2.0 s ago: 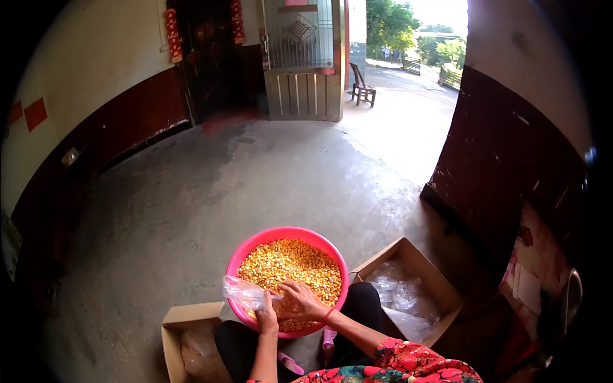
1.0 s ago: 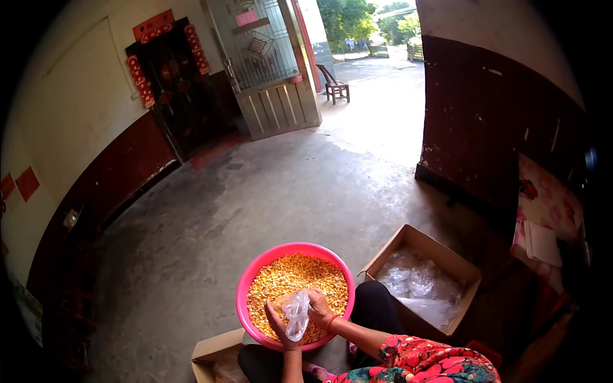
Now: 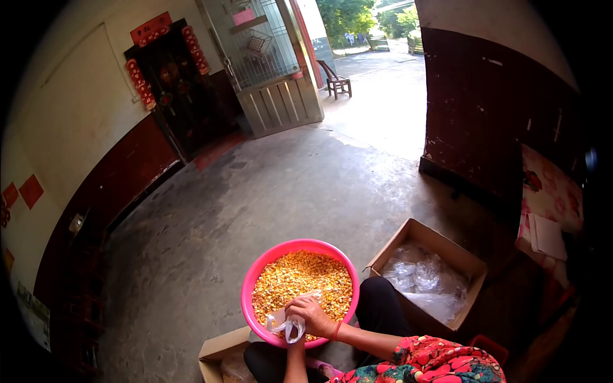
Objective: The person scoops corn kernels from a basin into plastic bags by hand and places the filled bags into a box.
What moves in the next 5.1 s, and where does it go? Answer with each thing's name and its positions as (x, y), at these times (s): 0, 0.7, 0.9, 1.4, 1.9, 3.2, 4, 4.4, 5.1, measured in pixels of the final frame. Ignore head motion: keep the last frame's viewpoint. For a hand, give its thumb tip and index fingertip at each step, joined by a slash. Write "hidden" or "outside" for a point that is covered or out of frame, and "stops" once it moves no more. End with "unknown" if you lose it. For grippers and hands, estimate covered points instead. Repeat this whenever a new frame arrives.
small clear plastic bag of corn kernels: (298, 309) (299, 315) (295, 312) (299, 302) (306, 299) (308, 300) (298, 308) (302, 295) (293, 309)
left hand: (304, 317)/(297, 308) (294, 309)/(290, 302) (289, 310)/(281, 304) (297, 310)/(290, 296) (301, 308)/(294, 296) (308, 309)/(291, 296) (307, 312)/(300, 304) (306, 310)/(301, 306) (307, 309)/(303, 310)
right hand: (294, 324)/(290, 315) (303, 303)/(293, 308) (306, 311)/(301, 295) (298, 317)/(297, 296) (297, 319)/(294, 306) (296, 314)/(292, 305) (296, 332)/(293, 322) (287, 325)/(270, 316) (291, 320)/(282, 300)

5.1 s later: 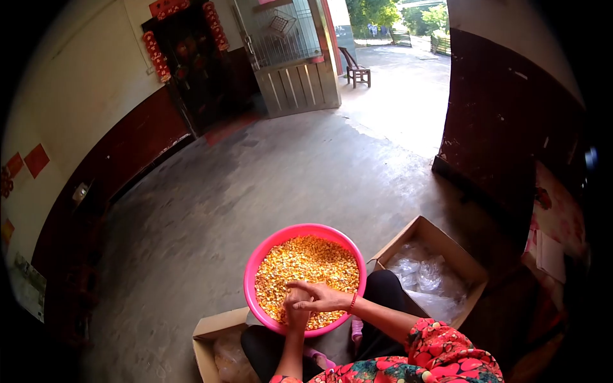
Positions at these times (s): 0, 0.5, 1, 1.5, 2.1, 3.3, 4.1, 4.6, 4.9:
small clear plastic bag of corn kernels: (298, 296) (299, 286) (303, 283) (301, 294) (303, 302) (303, 299) (201, 327) (213, 372) (203, 368)
left hand: (311, 296)/(306, 297) (305, 292)/(304, 293) (307, 295)/(304, 293) (306, 295)/(305, 292) (306, 297)/(303, 292) (291, 287)/(293, 283) (173, 310)/(180, 306) (187, 364)/(191, 362) (193, 365)/(196, 364)
right hand: (297, 307)/(288, 285) (308, 292)/(296, 263) (309, 302)/(291, 293) (309, 297)/(295, 278) (307, 304)/(288, 281) (319, 264)/(312, 255) (337, 289)/(333, 290) (333, 292)/(330, 291) (333, 293)/(330, 292)

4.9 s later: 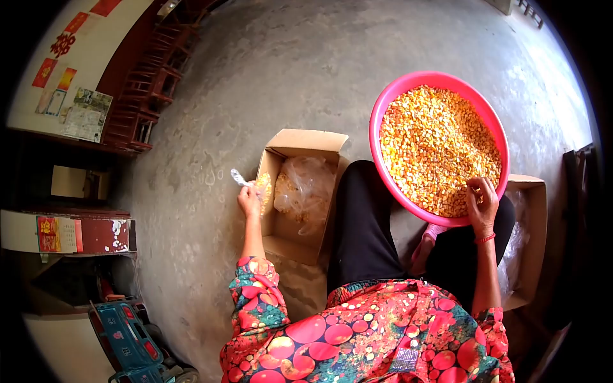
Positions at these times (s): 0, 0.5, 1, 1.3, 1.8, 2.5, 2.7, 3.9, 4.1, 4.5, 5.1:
small clear plastic bag of corn kernels: (262, 191) (312, 213) (318, 210) (316, 227) stops
clear plastic bag: hidden hidden hidden hidden hidden (516, 240) (516, 240) (520, 241) (531, 252) (528, 268) (539, 254)
left hand: (251, 184)/(256, 183) (320, 210)/(319, 215) (321, 218)/(322, 209) (306, 215)/(300, 204) (282, 212)/(277, 204) (396, 161)/(404, 156) (446, 184)/(455, 183) (443, 187)/(450, 186) stops
right hand: (472, 188)/(472, 184) (470, 189)/(470, 186) (470, 190)/(470, 187) (470, 191)/(471, 188) (471, 191)/(471, 188) (531, 231)/(534, 224) (510, 260)/(512, 257) (505, 252)/(510, 248) (527, 258)/(529, 258) (535, 273)/(534, 273) (549, 263)/(549, 263)

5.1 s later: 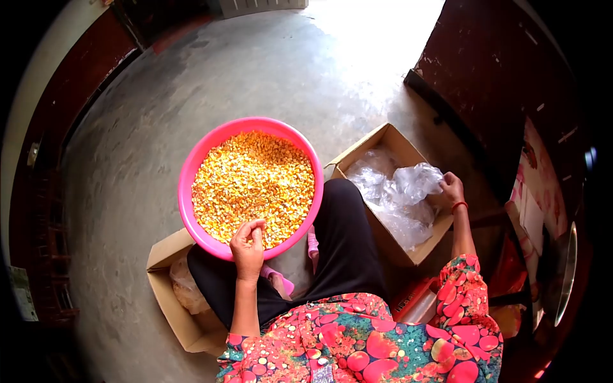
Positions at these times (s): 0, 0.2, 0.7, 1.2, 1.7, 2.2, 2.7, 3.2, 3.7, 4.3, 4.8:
clear plastic bag: (418, 184) (428, 164) (338, 188) (220, 214) (187, 229) (194, 209) (202, 208) (224, 215) (227, 224) (214, 228) (221, 218)
left hand: (257, 229)/(263, 223) (273, 224)/(276, 213) (303, 202)/(292, 176) (192, 207)/(186, 200) (170, 224)/(169, 226) (199, 234)/(159, 210) (188, 215)/(190, 209) (231, 235)/(235, 228) (210, 235)/(207, 217) (208, 230)/(211, 220) (203, 223)/(193, 206)
right hand: (440, 176)/(441, 176) (457, 160)/(455, 156) (416, 140)/(406, 145) (310, 177)/(308, 138) (226, 269)/(185, 258) (256, 198)/(239, 199) (221, 240)/(205, 229) (239, 215)/(229, 190) (214, 229)/(201, 205) (250, 205)/(230, 180) (263, 211)/(242, 190)

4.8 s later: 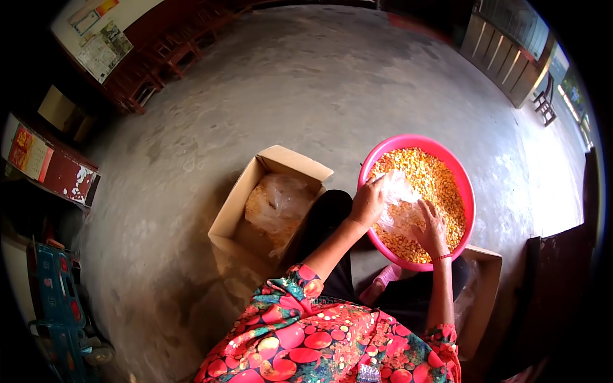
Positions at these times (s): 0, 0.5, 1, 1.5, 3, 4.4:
clear plastic bag: (400, 204) (412, 177) (417, 183) (419, 194) (413, 200) (416, 185)
left hand: (382, 190)/(388, 173) (383, 166)/(393, 162) (387, 173)/(395, 161) (394, 180)/(402, 176) (400, 192)/(412, 179) (394, 190)/(398, 162)
right hand: (415, 229)/(421, 201) (450, 200)/(452, 189) (424, 213)/(425, 207) (453, 198)/(447, 198) (407, 200)/(407, 204) (452, 182)/(446, 176)

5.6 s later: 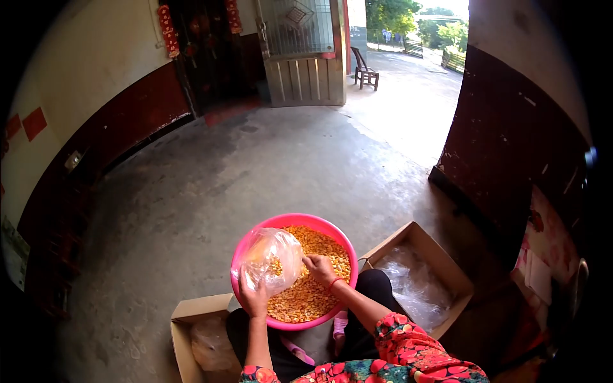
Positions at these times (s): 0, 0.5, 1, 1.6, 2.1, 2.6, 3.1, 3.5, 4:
clear plastic bag: (271, 259) (279, 263) (280, 264) (283, 268) (282, 269) (281, 268) (275, 273) (272, 273) (278, 271)
left hand: (262, 280)/(243, 265) (269, 284)/(250, 262) (272, 283)/(255, 262) (272, 284)/(257, 265) (272, 280)/(259, 266) (269, 280)/(257, 265) (263, 282)/(246, 263) (262, 279)/(242, 264) (258, 280)/(239, 266)
right hand: (302, 260)/(306, 266) (320, 225)/(317, 235) (271, 262)/(271, 265) (329, 244)/(324, 237) (312, 268)/(312, 264) (322, 224)/(321, 233) (270, 256)/(272, 264) (283, 259)/(275, 251) (323, 229)/(319, 228)

